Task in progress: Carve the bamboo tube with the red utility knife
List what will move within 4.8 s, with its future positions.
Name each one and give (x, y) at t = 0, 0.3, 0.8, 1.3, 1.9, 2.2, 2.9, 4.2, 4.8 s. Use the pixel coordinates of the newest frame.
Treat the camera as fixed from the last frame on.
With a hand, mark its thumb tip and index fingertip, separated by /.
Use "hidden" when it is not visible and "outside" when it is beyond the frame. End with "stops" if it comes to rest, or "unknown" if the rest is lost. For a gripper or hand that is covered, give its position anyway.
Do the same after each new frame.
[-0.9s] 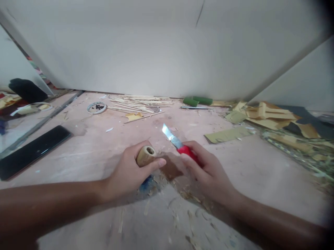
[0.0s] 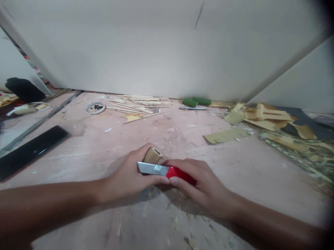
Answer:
short bamboo tube: (151, 158) (151, 157) (148, 156) (144, 157) (149, 156) (152, 158) (151, 158) (150, 154) (149, 155)
red utility knife: (171, 173) (171, 171) (172, 171) (177, 164) (173, 169) stops
left hand: (171, 179)/(159, 164) (171, 178)/(155, 167) (171, 179)/(150, 168) (167, 165)/(148, 165) (166, 174)/(161, 157) (169, 174)/(163, 162) (171, 177)/(159, 168) (166, 174)/(164, 147) (168, 174)/(164, 150)
right hand: (168, 177)/(161, 171) (169, 177)/(161, 166) (171, 177)/(165, 164) (173, 165)/(170, 156) (171, 173)/(164, 162) (171, 177)/(163, 167) (171, 177)/(162, 166) stops

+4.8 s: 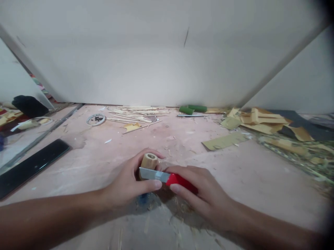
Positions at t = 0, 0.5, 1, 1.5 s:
left hand: (167, 185)/(163, 159) (170, 187)/(162, 166) (173, 186)/(159, 174) (168, 174)/(153, 174)
right hand: (171, 185)/(160, 174) (170, 186)/(160, 175) (169, 187)/(161, 179) (171, 177)/(172, 180)

